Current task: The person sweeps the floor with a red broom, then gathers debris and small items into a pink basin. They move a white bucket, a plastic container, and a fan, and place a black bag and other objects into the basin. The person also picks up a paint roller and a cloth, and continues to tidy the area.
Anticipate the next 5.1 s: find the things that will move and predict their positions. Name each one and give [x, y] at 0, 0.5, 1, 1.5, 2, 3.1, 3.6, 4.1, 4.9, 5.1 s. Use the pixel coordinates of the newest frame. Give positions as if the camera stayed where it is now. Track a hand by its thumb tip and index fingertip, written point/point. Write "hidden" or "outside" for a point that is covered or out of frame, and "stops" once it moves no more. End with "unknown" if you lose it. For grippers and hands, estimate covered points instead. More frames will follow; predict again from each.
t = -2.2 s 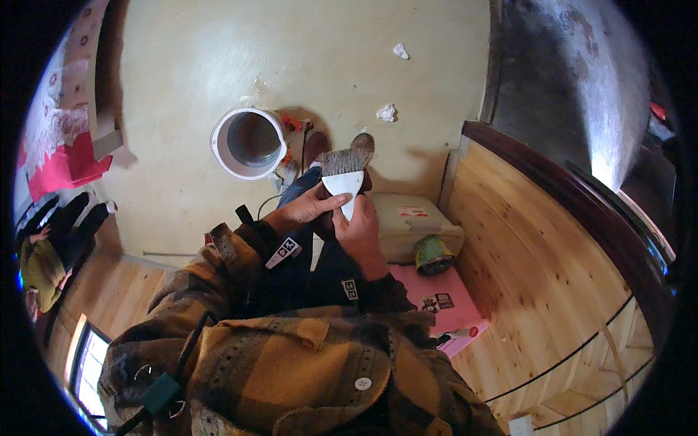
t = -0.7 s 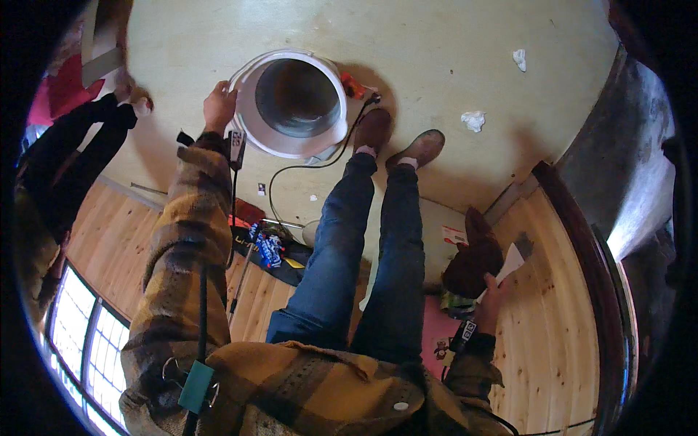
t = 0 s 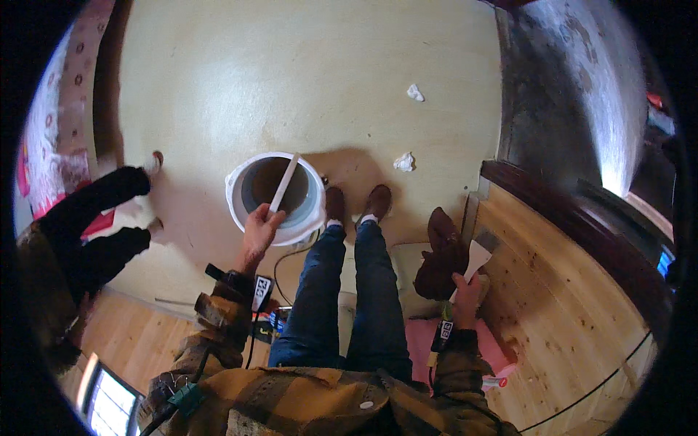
white hand brush: [479, 254] [473, 265] [477, 271] [467, 231] [438, 182] [371, 219] [382, 227] [413, 263] [374, 201] [369, 198]
dark brown cloth: [441, 259] [438, 263] [451, 260] [457, 200] [432, 201] [356, 229] [367, 242] [393, 283] [355, 218] [352, 213]
white bucket: [276, 197] [435, 143] [474, 132] stops
gray rag: [300, 237] [300, 237] [300, 237] [300, 237] [300, 237] [291, 228] [303, 298] [414, 432] hidden hidden
black power cord with plug: [279, 262] [279, 262] [279, 262] [279, 262] [279, 262] [279, 262] [279, 262] [279, 262] [279, 262] [310, 234]
left hand: [284, 212]/[279, 215] [428, 164]/[418, 161] [476, 129]/[469, 125] [453, 149]/[452, 138] [426, 179]/[412, 187] [366, 232]/[369, 215] [376, 237]/[376, 231] [408, 275]/[405, 270] [370, 216]/[367, 201] [364, 213]/[362, 195]
right hand: [455, 275]/[461, 264] [451, 280]/[453, 275] [457, 281]/[460, 272] [455, 218]/[454, 221] [393, 222]/[418, 220] [300, 238]/[291, 235] [314, 316]/[315, 307] outside [299, 243]/[303, 239] [313, 230]/[320, 227]

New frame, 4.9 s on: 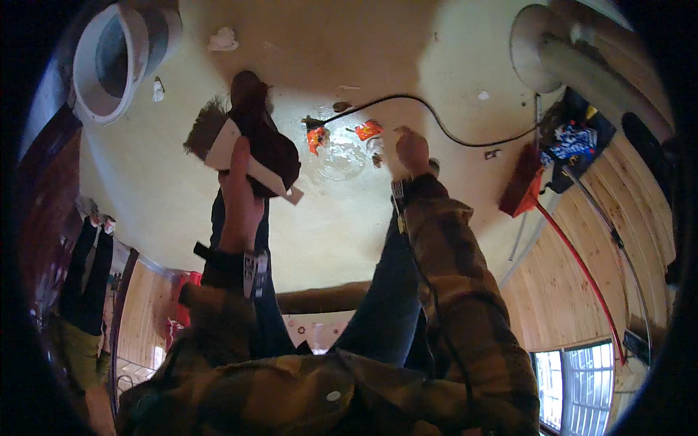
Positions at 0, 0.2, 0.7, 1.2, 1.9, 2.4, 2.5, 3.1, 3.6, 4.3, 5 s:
white hand brush: [224, 145] [225, 151] [230, 137] [237, 154] hidden hidden hidden hidden hidden hidden hidden
dark brown cloth: [267, 145] [266, 147] [268, 136] [288, 160] [50, 199] hidden hidden hidden hidden hidden hidden
black power cord with plug: [428, 107] [409, 98] [411, 153] [498, 268] [610, 373] hidden hidden hidden hidden hidden hidden
left hand: [241, 143]/[243, 132] [245, 149]/[240, 142] [250, 139]/[245, 130] [262, 166]/[259, 142] unknown
right hand: [403, 135]/[399, 128] [393, 106]/[389, 96] [399, 153]/[395, 145] [474, 243]/[477, 241] unknown

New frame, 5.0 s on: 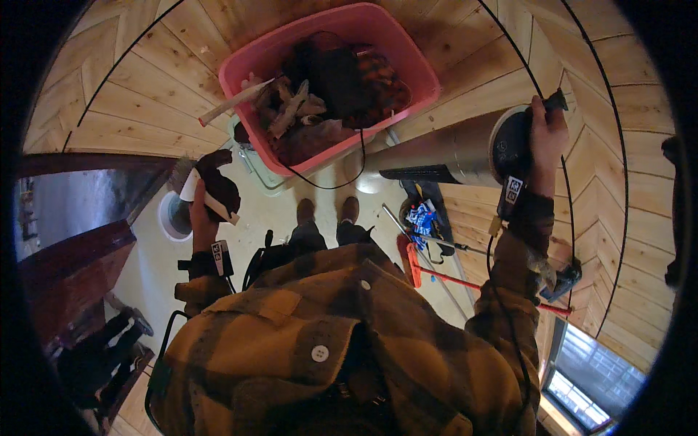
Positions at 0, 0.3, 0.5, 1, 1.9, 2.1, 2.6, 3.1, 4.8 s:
white hand brush: [191, 185] [201, 196] [201, 198] [196, 197] [193, 205] [194, 207] [198, 240] [186, 209] [267, 169]
dark brown cloth: [220, 183] [226, 194] [227, 196] [227, 195] [230, 201] [232, 203] [233, 245] [227, 208] [359, 229]
black power cord with plug: [554, 102] [550, 97] [550, 98] [555, 101] [452, 48] [381, 47] [349, 43] [412, 115] [412, 115]
silver tower fan: [453, 155] [453, 153] [451, 153] [447, 156] [440, 148] stops
left hand: [201, 184]/[209, 177] [207, 194]/[214, 187] [209, 196]/[216, 188] [209, 193]/[215, 183] [211, 197]/[219, 188] [216, 203]/[221, 195] [219, 246]/[222, 239] [210, 211]/[216, 204] [275, 187]/[269, 179]
right hand: [536, 97]/[538, 101] [533, 94]/[536, 99] [533, 94]/[538, 100] [537, 97]/[539, 102] [433, 12]/[442, 11] [321, 6]/[338, 1] [294, 92]/[296, 83] [286, 135]/[279, 126] [373, 241]/[371, 228]

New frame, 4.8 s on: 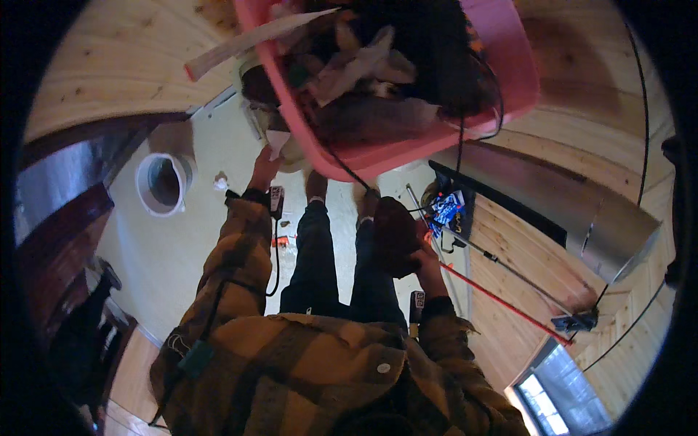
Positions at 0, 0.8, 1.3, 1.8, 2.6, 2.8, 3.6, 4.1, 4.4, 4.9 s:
dark brown cloth: [396, 237] [430, 203] [433, 146] [412, 148] [442, 149] [431, 94] [410, 97] [414, 89] [397, 80] [413, 142]
silver tower fan: [545, 205] [545, 205] [472, 151] [430, 166] [428, 180] [413, 177] stops
left hand: [283, 159]/[276, 145] [406, 195]/[405, 153] [410, 155]/[418, 122] [368, 159]/[369, 144] [351, 180]/[352, 169] [337, 186]/[335, 177] [316, 206]/[311, 200] [310, 206]/[306, 202] [305, 209]/[302, 204] [302, 171]/[301, 166]
right hand: [412, 257]/[410, 236] [442, 207]/[442, 200] [430, 153]/[438, 135] [404, 166]/[412, 145] [451, 148]/[456, 135] [429, 95]/[435, 83] [412, 98]/[412, 89] [419, 95]/[422, 86] [403, 92]/[403, 84] [416, 158]/[418, 154]

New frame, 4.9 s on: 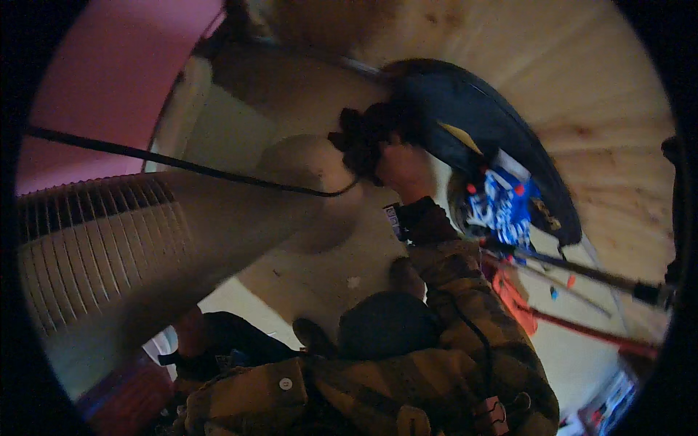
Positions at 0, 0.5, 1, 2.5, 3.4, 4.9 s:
dark brown cloth: [368, 140] [394, 208] stops
black racket bag: [480, 136] [487, 139] [492, 79] hidden hidden hidden
left hand: [182, 298]/[182, 291] [246, 275]/[248, 262] [245, 276]/[249, 267] unknown
right hand: [385, 161]/[386, 151] [508, 144]/[522, 123] [564, 138]/[566, 116] unknown

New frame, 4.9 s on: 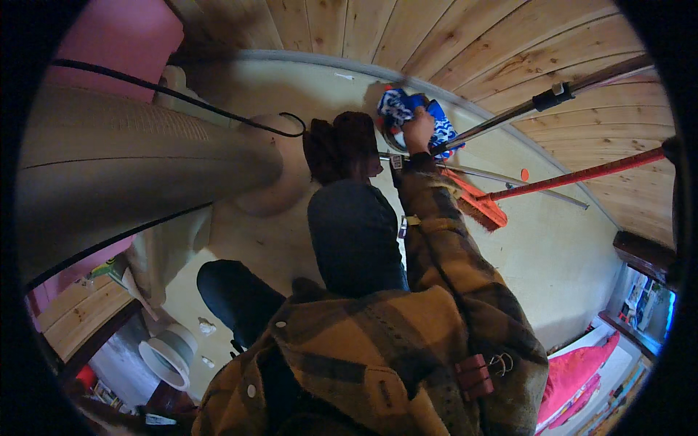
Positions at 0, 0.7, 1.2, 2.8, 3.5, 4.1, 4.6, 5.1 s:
dark brown cloth: [341, 148] [341, 148] hidden [335, 154] [312, 205] [311, 228] stops
blue and white patterned hat: [414, 120] [451, 37] [362, 81] hidden hidden hidden hidden hidden
right hand: [409, 122]/[412, 113] [507, 44]/[504, 22] [467, 47]/[437, 17] [351, 157]/[348, 125] [326, 202]/[310, 181] [392, 167]/[391, 160] [417, 107]/[421, 107] [421, 95]/[432, 94]

